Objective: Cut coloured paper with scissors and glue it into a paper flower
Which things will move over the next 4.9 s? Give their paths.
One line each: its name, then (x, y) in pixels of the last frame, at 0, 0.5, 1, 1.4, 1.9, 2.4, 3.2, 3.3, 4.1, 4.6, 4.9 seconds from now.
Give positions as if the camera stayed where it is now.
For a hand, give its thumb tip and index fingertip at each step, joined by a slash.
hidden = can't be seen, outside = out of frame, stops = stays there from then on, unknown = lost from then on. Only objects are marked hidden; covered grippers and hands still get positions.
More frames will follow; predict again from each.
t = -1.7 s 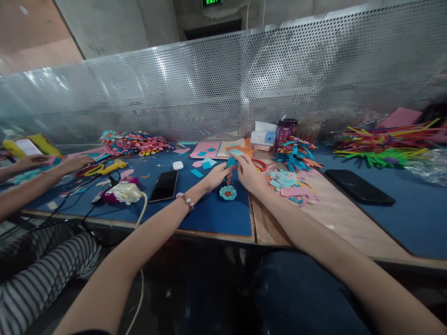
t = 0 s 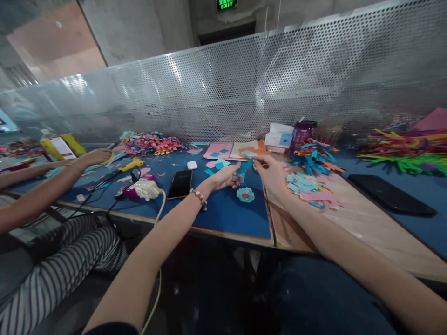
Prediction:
right hand: (256, 160)/(252, 158) (255, 161)/(251, 159) (256, 159)/(253, 157) (258, 159)/(254, 157) (254, 161)/(251, 159) (254, 162)/(251, 160) (250, 163)/(251, 167) (245, 168)/(245, 171) (245, 171)/(244, 178) (246, 169)/(250, 168) (244, 171)/(245, 172)

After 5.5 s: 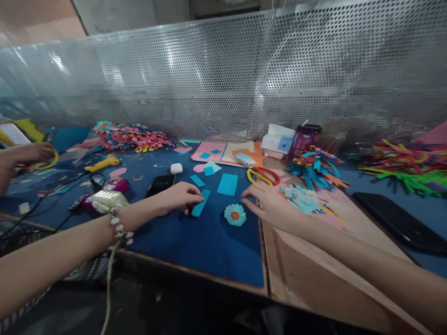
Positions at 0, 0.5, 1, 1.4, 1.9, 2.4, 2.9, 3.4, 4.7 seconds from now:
light blue paper flower with orange centre: (235, 215) (234, 216) (233, 223) stops
scissors with red and yellow handles: (259, 173) (259, 173) (259, 173) (259, 173) (259, 173) (259, 173) (259, 173) hidden (264, 146)
pale blue paper piece: (244, 159) (244, 159) (244, 159) (244, 159) (244, 159) (245, 157) (240, 155) (232, 162) (212, 161)
left hand: (207, 201)/(201, 204) (199, 200)/(195, 199) (205, 193)/(204, 179) (227, 197)/(231, 172) (248, 157)/(243, 154) (246, 158)/(244, 151) (238, 151)/(234, 152) (226, 165)/(223, 163) (209, 161)/(206, 160)
right hand: (245, 199)/(242, 199) (235, 207)/(231, 207) (232, 217)/(228, 210) (233, 218)/(230, 203) (244, 212)/(236, 205) (252, 198)/(243, 198) (255, 196)/(246, 195) unknown

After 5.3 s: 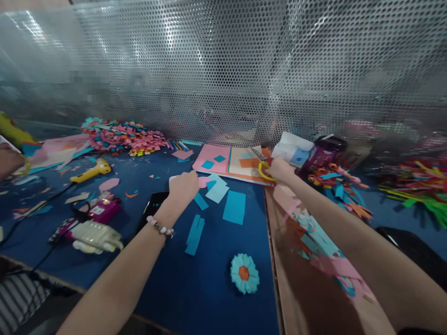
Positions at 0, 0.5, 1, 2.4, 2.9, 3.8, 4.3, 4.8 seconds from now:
scissors with red and yellow handles: (278, 161) (279, 164) (259, 188) (269, 197) stops
orange paper square: (264, 168) (265, 170) (230, 179) (251, 204) (251, 205) (255, 203) (254, 202) (250, 199)
left hand: (195, 176)/(192, 180) (225, 180)/(224, 177) (230, 184)/(231, 176) (251, 205)/(253, 196) (249, 203)/(250, 197) (249, 204)/(246, 204) (248, 203)/(244, 202) (247, 200)/(243, 200)

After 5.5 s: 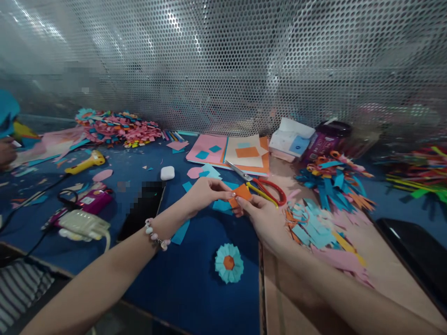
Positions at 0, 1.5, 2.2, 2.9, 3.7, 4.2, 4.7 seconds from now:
scissors with red and yellow handles: (257, 184) (257, 184) (257, 184) (255, 189) (265, 185) (272, 182) (281, 207)
orange paper square: (241, 194) (233, 200) (232, 192) (230, 182) (256, 223) (251, 212) (208, 165)
left hand: (235, 196)/(232, 196) (231, 195)/(229, 196) (235, 192)/(229, 195) (231, 191)/(232, 189) (253, 231)/(255, 224) (245, 215)/(250, 208) (202, 160)/(206, 162)
right hand: (237, 197)/(237, 204) (241, 196)/(241, 204) (235, 206)/(243, 185) (255, 185)/(258, 190) unknown

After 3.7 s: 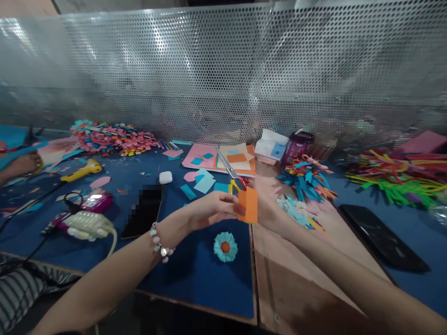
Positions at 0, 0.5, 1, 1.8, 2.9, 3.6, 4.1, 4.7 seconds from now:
scissors with red and yellow handles: (253, 180) (258, 177) (265, 196) (257, 208) stops
orange paper square: (247, 205) (242, 196) (206, 165) (226, 177) (225, 178) stops
left hand: (244, 210)/(245, 207) (237, 198)/(241, 195) (201, 161)/(204, 163) (226, 177)/(228, 178) (224, 180)/(232, 175) (224, 182)/(233, 178) (225, 180)/(232, 178) (225, 179)/(230, 183)

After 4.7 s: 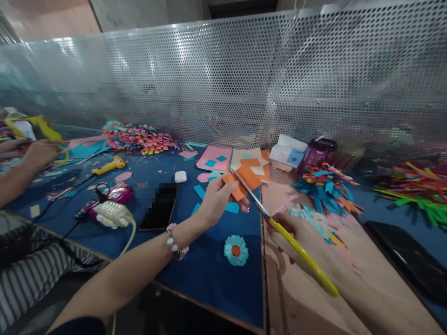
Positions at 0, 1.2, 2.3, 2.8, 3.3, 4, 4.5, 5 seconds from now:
scissors with red and yellow handles: (269, 219) (273, 209) stops
orange paper square: (239, 185) (241, 205) (249, 209) (245, 206) (242, 207) (246, 209) (249, 203) (248, 202)
left hand: (240, 183)/(244, 187) (245, 210)/(246, 212) (253, 209)/(251, 211) (251, 199)/(251, 204) (251, 200)/(250, 202) (257, 211)/(256, 210) (256, 208)/(256, 206) (254, 210)/(254, 206)
right hand: (270, 231)/(270, 235) (250, 210)/(248, 204) (260, 207)/(255, 205) (257, 210)/(250, 205) (253, 216)/(244, 205) (252, 213)/(249, 213) (256, 207)/(254, 206) (256, 209)/(252, 208)

